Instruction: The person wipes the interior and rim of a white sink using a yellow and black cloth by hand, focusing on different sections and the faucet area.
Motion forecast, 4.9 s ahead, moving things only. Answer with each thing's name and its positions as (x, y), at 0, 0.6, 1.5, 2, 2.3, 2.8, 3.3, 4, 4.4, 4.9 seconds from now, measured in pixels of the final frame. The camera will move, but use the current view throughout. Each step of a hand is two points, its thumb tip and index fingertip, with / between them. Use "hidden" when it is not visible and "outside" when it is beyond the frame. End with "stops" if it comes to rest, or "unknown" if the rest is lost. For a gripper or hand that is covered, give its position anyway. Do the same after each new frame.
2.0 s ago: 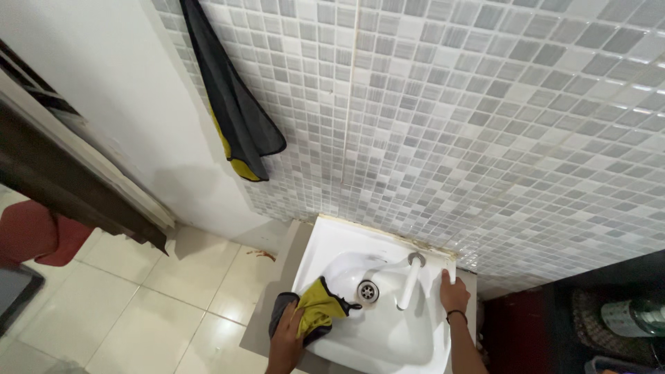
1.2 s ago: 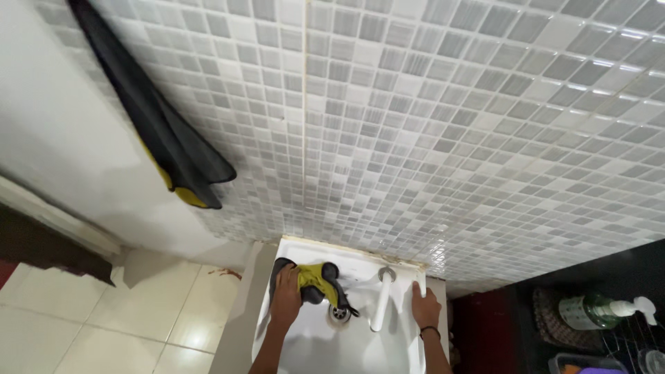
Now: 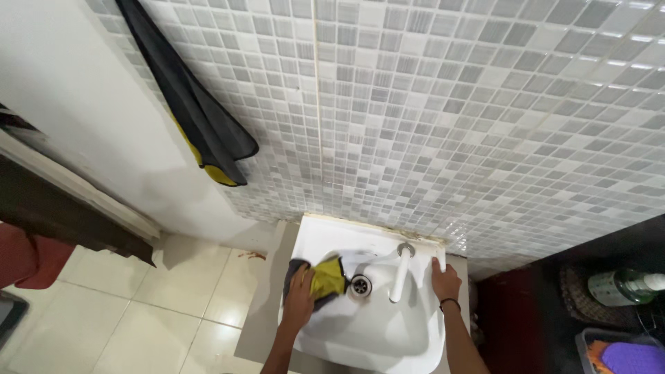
yellow and black cleaning cloth: (321, 280) (307, 311) (334, 241) (334, 243) (330, 266) (301, 310) (305, 309) (325, 266) (335, 243) (334, 250)
left hand: (309, 295)/(312, 270) (293, 323)/(291, 305) (321, 243)/(320, 224) (322, 247)/(320, 227) (317, 276)/(314, 257) (291, 332)/(279, 309) (293, 321)/(288, 303) (316, 277)/(314, 252) (319, 243)/(324, 225) (317, 254)/(322, 235)

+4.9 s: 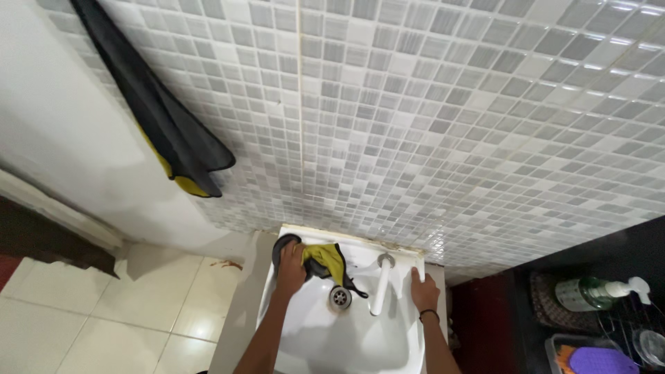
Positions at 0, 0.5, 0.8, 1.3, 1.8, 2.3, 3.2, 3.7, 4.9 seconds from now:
yellow and black cleaning cloth: (317, 260) (286, 322) (280, 320) (296, 281) (311, 254) (317, 259) (289, 319) (305, 317) (295, 320)
left hand: (300, 264)/(305, 244) (272, 335)/(269, 311) (259, 341)/(254, 317) (280, 283)/(281, 264) (296, 255)/(300, 235) (302, 265)/(304, 245) (280, 329)/(278, 307) (290, 336)/(298, 313) (289, 346)/(288, 324)

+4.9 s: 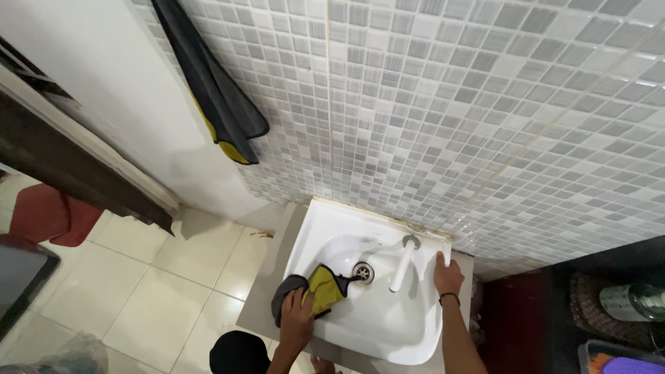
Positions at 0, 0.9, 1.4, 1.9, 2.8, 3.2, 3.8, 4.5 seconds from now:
yellow and black cleaning cloth: (317, 291) (320, 293) (336, 253) (348, 246) (354, 245) (367, 249) (368, 249) (376, 252)
left hand: (310, 314)/(311, 293) (305, 309)/(314, 293) (324, 260)/(327, 237) (339, 240)/(344, 216) (349, 239)/(352, 220) (368, 243)/(374, 221) (361, 243)/(370, 224) (377, 245)/(383, 227)

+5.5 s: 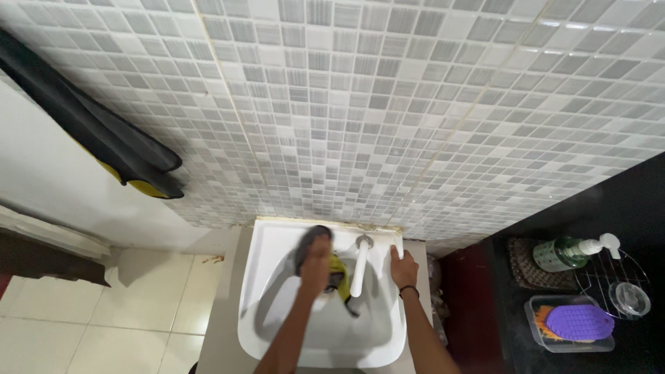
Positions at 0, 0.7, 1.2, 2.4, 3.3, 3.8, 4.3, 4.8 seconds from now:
yellow and black cleaning cloth: (327, 265) (340, 263) (289, 275) (307, 278) (368, 271) (370, 270) (361, 282) (362, 281)
left hand: (325, 256)/(327, 236) (343, 263)/(353, 242) (279, 275)/(275, 254) (291, 275)/(301, 258) (371, 255)/(353, 235) (371, 258)/(355, 238) (363, 278)/(352, 255) (362, 280)/(354, 255)
right hand: (391, 245)/(403, 251) (393, 244)/(402, 250) (392, 245)/(402, 251) (391, 246)/(399, 252) (392, 244)/(402, 250) (391, 246)/(402, 251) (391, 256)/(403, 256) (391, 260)/(401, 260)

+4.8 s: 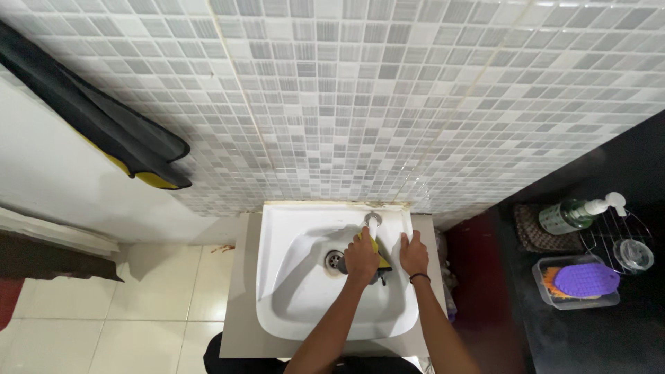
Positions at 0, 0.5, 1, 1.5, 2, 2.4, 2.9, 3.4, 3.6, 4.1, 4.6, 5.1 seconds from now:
yellow and black cleaning cloth: (375, 256) (374, 266) (335, 290) (380, 249) (396, 236) (390, 220) (396, 251) (421, 269) (400, 264) (398, 217) (401, 221) (405, 269)
left hand: (375, 254)/(366, 231) (379, 262)/(365, 240) (337, 284)/(323, 266) (362, 241)/(371, 226) (330, 304)/(327, 296) (327, 305)/(325, 297) (322, 305)/(319, 305) stops
right hand: (402, 234)/(412, 234) (404, 243)/(411, 238) (406, 270)/(417, 254) (376, 253)/(389, 229) (379, 270)/(384, 244) (363, 241)/(380, 215) (382, 275)/(388, 256) (397, 282)/(418, 259) (384, 270)/(417, 249) (387, 213)/(410, 211) (388, 221)/(410, 214) (393, 266)/(416, 258)

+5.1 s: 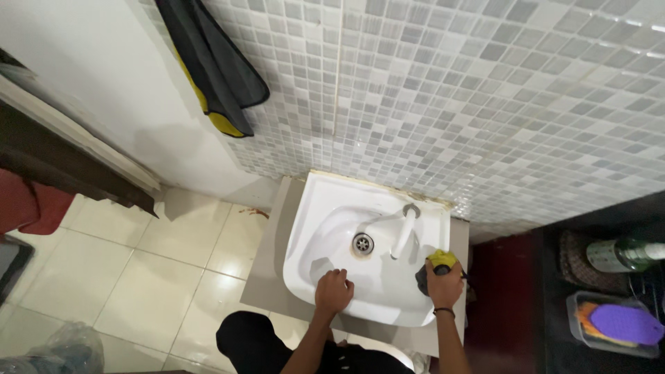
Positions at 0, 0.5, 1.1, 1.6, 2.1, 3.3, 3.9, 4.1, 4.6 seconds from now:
yellow and black cleaning cloth: (437, 267) (439, 225) (440, 283) (443, 282) (441, 269) (442, 257) (442, 268) (443, 273) (392, 302)
right hand: (425, 262)/(450, 259) (427, 219)/(452, 216) (417, 291)/(442, 273) (420, 290)/(441, 270) (421, 273)/(440, 257) (427, 259)/(448, 245) (422, 273)/(440, 256) (412, 290)/(427, 273) (372, 319)/(385, 301)

